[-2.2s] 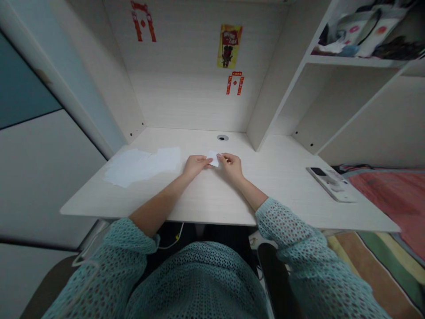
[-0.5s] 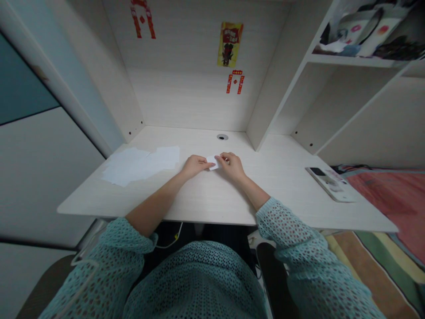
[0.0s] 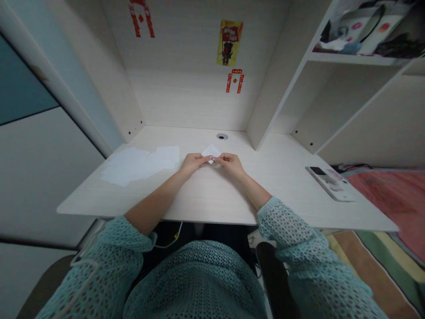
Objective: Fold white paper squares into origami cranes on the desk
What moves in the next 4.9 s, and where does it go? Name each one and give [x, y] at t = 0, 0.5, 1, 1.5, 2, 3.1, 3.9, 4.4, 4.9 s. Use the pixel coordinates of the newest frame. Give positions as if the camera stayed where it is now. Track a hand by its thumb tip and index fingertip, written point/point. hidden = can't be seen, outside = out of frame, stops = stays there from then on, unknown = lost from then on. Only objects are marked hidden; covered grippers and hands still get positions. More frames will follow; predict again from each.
folded white paper square: [211, 153] [211, 154] [210, 159] [211, 162] [210, 150] [212, 153] [214, 152] stops
left hand: [213, 157]/[210, 161] [211, 156]/[208, 162] [210, 158]/[208, 156] [212, 159]/[206, 143] [209, 152]/[206, 146] [210, 156]/[208, 147] [214, 159]/[212, 150] stops
right hand: [213, 158]/[216, 162] [218, 155]/[216, 162] [218, 156]/[215, 153] [214, 162]/[214, 153] [214, 159]/[211, 149] [216, 157]/[213, 157] [217, 156]/[215, 158] [220, 152]/[217, 155] [220, 152]/[218, 153]

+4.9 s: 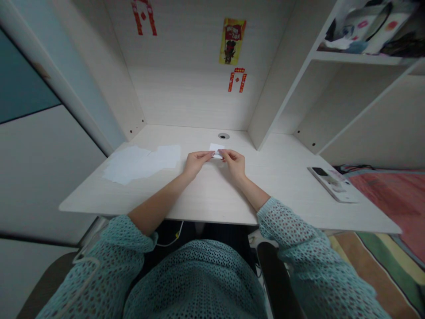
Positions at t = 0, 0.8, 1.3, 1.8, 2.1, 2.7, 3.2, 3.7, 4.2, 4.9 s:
left hand: [213, 154]/[214, 152] [212, 153]/[212, 148] [212, 153]/[212, 149] [210, 151]/[209, 144] [213, 154]/[214, 153] [212, 152]/[214, 153] [211, 151]/[213, 153] [209, 150]/[213, 152] [213, 154]/[213, 156] [215, 154]/[215, 155]

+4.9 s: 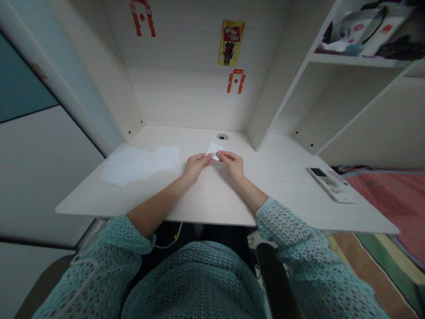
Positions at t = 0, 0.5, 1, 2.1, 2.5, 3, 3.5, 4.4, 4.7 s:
folded white paper square: [214, 151] [215, 154] [213, 156] [214, 162] [212, 161] [213, 161] [212, 158] [217, 156] [217, 156]
left hand: [214, 155]/[214, 156] [217, 160]/[215, 161] [217, 161]/[216, 162] [216, 160]/[215, 161] [213, 156]/[211, 157] [213, 157]/[210, 152] [210, 154]/[206, 150] [214, 162]/[214, 152] [216, 165]/[215, 152]
right hand: [219, 154]/[219, 152] [219, 156]/[231, 157] [219, 155]/[230, 155] [219, 158]/[221, 154] [216, 158]/[217, 157] [216, 158]/[218, 163] [216, 158]/[216, 148] [217, 165]/[215, 153] [218, 164]/[216, 153]

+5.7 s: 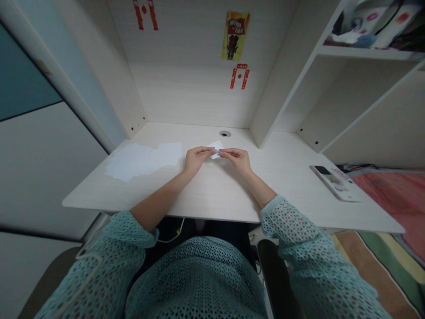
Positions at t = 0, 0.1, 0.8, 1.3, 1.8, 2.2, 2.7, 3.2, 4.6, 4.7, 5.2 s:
left hand: [215, 152]/[213, 149] [214, 151]/[213, 150] [213, 151]/[212, 150] [213, 151]/[210, 152] [214, 152]/[210, 153] [214, 152]/[210, 153] [214, 153]/[203, 152] [217, 158]/[211, 152] [219, 159]/[214, 154] [216, 156]/[211, 153] [214, 154]/[209, 151]

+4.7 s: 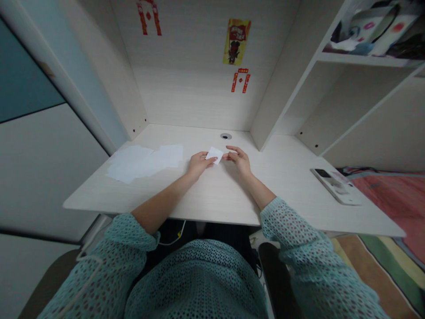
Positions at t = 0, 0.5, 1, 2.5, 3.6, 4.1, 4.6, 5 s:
right hand: [229, 154]/[227, 148] [226, 156]/[226, 148] [227, 157]/[226, 148] [224, 157]/[222, 153] [220, 156]/[220, 155] stops

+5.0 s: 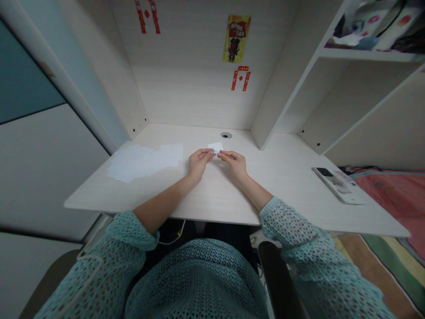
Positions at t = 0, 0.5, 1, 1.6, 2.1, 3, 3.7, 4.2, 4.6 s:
left hand: [214, 152]/[212, 151] [214, 152]/[212, 152] [214, 152]/[212, 152] [213, 150]/[210, 151] [213, 150]/[206, 147] [217, 155]/[215, 160] [217, 156]/[214, 160] [218, 156]/[216, 158] [216, 154]/[219, 157]

